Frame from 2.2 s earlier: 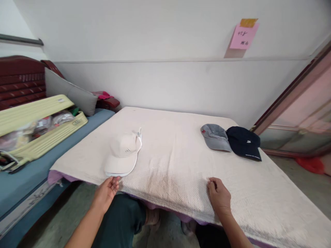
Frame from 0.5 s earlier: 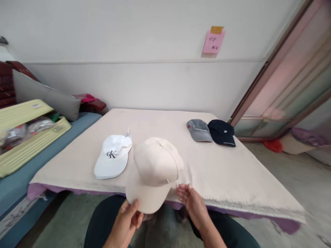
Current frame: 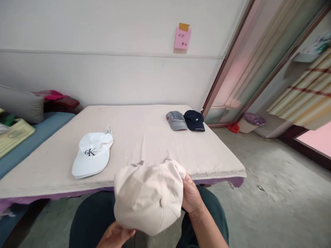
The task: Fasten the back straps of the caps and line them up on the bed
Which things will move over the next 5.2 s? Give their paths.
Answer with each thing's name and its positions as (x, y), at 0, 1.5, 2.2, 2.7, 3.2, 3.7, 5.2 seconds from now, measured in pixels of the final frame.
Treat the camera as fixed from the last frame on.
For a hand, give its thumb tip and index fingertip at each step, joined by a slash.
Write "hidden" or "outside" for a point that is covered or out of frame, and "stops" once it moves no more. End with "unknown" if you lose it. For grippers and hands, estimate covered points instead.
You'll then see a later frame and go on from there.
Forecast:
beige baseball cap: (149, 197) outside outside outside outside stops
right hand: (177, 176)/(173, 169) (168, 215)/(165, 221) (156, 222)/(161, 236) (156, 219)/(163, 234) (153, 222)/(165, 232) (152, 219)/(153, 225) (145, 224)/(145, 217)

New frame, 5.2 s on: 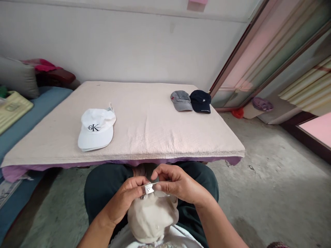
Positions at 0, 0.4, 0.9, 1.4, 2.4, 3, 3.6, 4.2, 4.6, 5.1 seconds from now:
left hand: (148, 187)/(150, 191) (150, 186)/(144, 185) (149, 186)/(146, 188) (148, 188)/(149, 181) (150, 187)/(151, 184) (155, 187)/(154, 189) (144, 176)/(151, 186) (156, 191)/(157, 185) (155, 188)/(156, 186) (153, 185)/(154, 183)
right hand: (154, 188)/(153, 183) (154, 186)/(152, 182) (158, 182)/(154, 179) (164, 180)/(167, 184) (158, 182)/(158, 177) (158, 190)/(154, 183) (153, 190)/(154, 184) (154, 187)/(155, 181) (154, 186)/(154, 181) (159, 181)/(157, 179)

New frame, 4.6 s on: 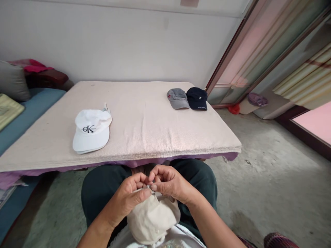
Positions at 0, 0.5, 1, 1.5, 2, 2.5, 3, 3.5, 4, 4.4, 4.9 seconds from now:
beige baseball cap: (153, 218) (153, 217) (153, 213) (156, 209) (140, 183) (143, 163) (161, 124) (158, 94) (158, 97) stops
left hand: (152, 188)/(153, 186) (150, 186)/(152, 183) (141, 175)/(145, 176) (146, 184)/(148, 187) (119, 160)/(130, 158) (119, 144)/(127, 141) (135, 139)/(135, 141) (136, 143)/(136, 143) (136, 140)/(136, 141) (99, 151)/(98, 153) (83, 145)/(82, 148)
right hand: (151, 187)/(152, 181) (155, 182)/(154, 179) (162, 176)/(161, 174) (164, 166)/(163, 166) (175, 182)/(168, 178) (175, 175)/(171, 171) (179, 137)/(178, 136) (169, 100)/(168, 100) (164, 125)/(165, 124) (162, 144)/(159, 143) (162, 144)/(158, 143)

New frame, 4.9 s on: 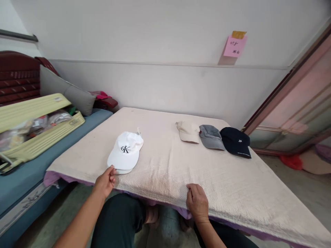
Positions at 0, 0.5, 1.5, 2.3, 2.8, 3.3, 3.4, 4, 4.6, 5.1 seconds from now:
white CK logo cap: (126, 150) (132, 144) outside outside outside outside outside outside outside outside
left hand: (115, 166)/(114, 169) (125, 155)/(122, 156) (154, 229)/(159, 227) outside outside outside/(173, 247) outside/(172, 245) (175, 244)/(174, 247) outside outside
right hand: (191, 190)/(187, 187) (191, 190)/(186, 188) outside outside outside outside outside outside outside outside

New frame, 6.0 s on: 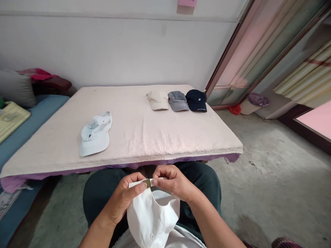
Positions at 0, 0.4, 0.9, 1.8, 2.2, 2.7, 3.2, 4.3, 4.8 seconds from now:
white CK logo cap: (153, 216) (152, 213) (153, 215) (153, 214) (152, 214) (151, 208) (143, 185) hidden (210, 127)
left hand: (145, 183)/(144, 186) (142, 179)/(143, 183) (148, 189)/(147, 186) (145, 182)/(144, 190) (147, 182)/(143, 191) (135, 176)/(134, 178) (120, 165)/(126, 159) unknown
right hand: (152, 181)/(157, 184) (158, 170)/(159, 177) (156, 181)/(160, 183) (152, 183)/(158, 185) (152, 184)/(157, 185) (162, 171)/(161, 177) (179, 194)/(172, 186) unknown

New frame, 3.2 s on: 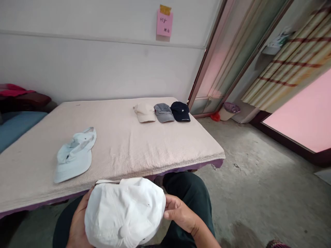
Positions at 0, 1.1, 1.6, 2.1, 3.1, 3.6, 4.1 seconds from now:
white CK logo cap: (125, 212) hidden (193, 138) stops
pale blue baseball cap: (76, 156) (76, 156) (76, 156) (72, 158) (144, 210) (128, 223) (128, 231)

